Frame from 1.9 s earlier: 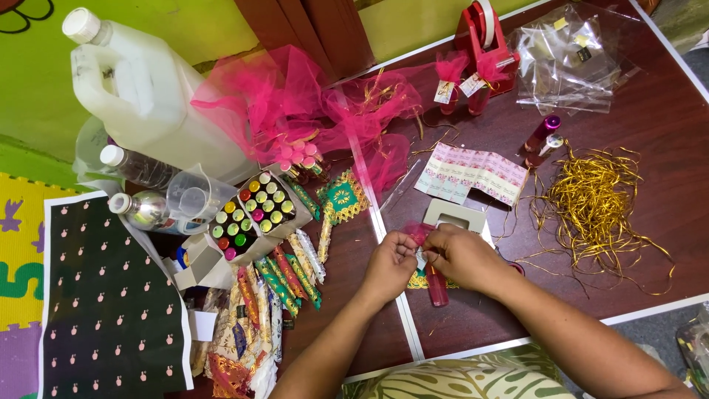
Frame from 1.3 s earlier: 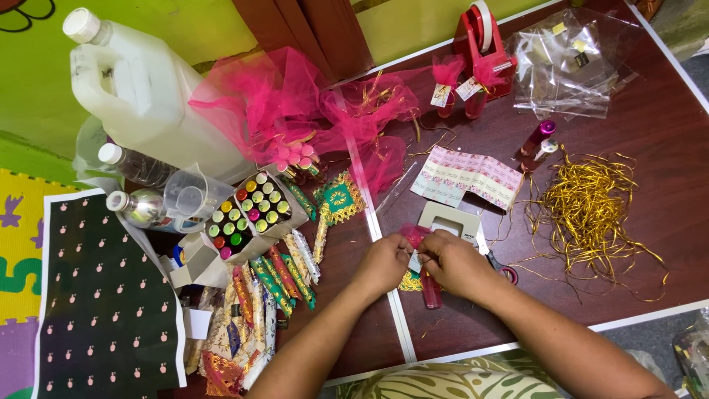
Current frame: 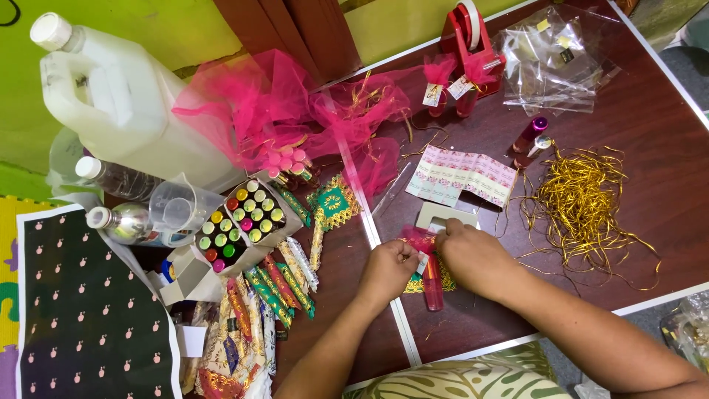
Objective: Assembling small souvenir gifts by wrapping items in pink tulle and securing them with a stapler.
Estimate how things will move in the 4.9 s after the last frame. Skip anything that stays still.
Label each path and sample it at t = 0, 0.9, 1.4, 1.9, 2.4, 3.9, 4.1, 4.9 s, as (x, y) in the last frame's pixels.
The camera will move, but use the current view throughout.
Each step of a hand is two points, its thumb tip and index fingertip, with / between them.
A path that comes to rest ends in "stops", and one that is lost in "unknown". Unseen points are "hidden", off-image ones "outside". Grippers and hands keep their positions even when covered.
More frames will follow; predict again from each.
right hand: (451, 252)/(448, 252) (434, 254)/(437, 254) (433, 250)/(435, 250) (429, 245)/(431, 249) (433, 242)/(436, 246) (429, 251)/(428, 258) (430, 247)/(427, 255) (434, 246)/(422, 241)

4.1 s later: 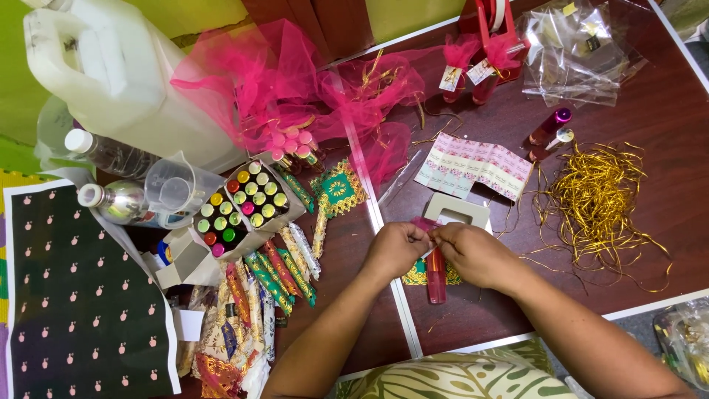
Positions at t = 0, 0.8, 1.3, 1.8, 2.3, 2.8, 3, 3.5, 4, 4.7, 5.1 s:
right hand: (439, 240)/(435, 247) (443, 239)/(431, 233) (445, 239)/(443, 235) (432, 231)/(431, 232) (426, 233)/(424, 235) (436, 247)/(437, 246) (438, 240)/(437, 243) (428, 229)/(427, 230) (431, 237)/(430, 237) (436, 241)/(434, 241) (440, 244)/(439, 244)

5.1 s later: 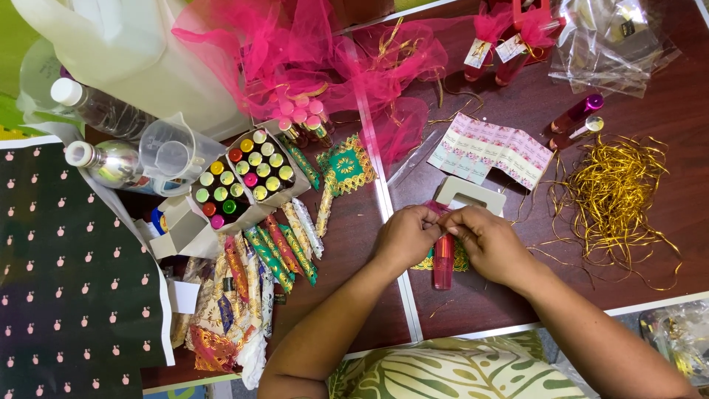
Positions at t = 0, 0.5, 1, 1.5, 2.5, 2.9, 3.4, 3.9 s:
right hand: (452, 229)/(450, 229) (453, 234)/(453, 239) (459, 237)/(458, 240) (465, 238)/(453, 238) (466, 240)/(448, 234) stops

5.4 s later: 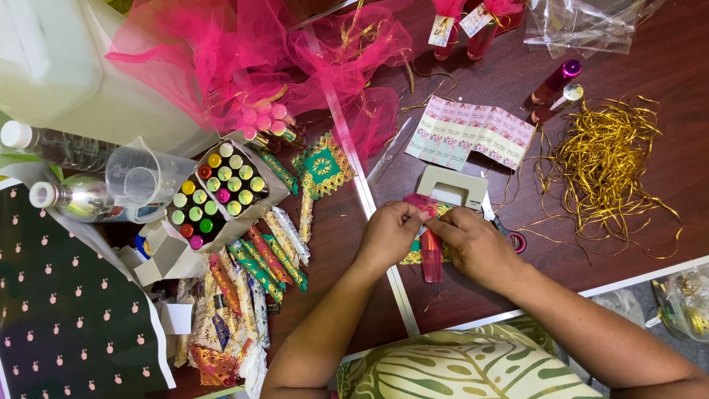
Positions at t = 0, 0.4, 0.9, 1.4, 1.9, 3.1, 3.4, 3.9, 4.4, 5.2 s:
right hand: (448, 230)/(428, 225) (449, 232)/(432, 228) (438, 221)/(430, 219) (435, 221)/(436, 221) (434, 226)/(429, 218) (430, 220)/(432, 219) stops

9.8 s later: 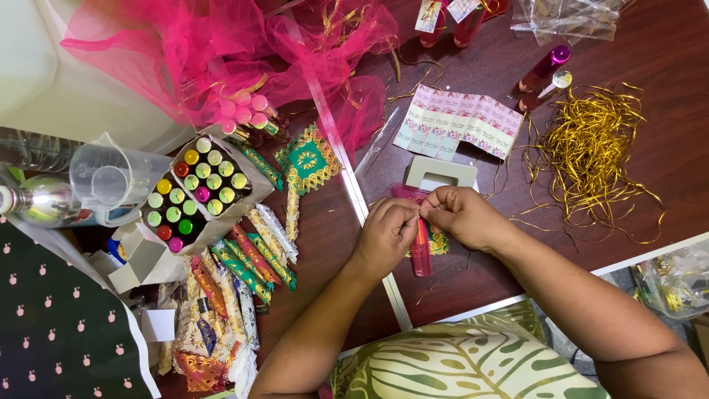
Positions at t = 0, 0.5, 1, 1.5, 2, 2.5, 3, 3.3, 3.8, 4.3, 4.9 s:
right hand: (423, 215)/(421, 216) (426, 214)/(423, 216) (428, 214)/(426, 208) (424, 211)/(424, 209) (425, 215)/(425, 215) (427, 215)/(426, 212) (430, 215)/(430, 213) (433, 214)/(430, 212) stops

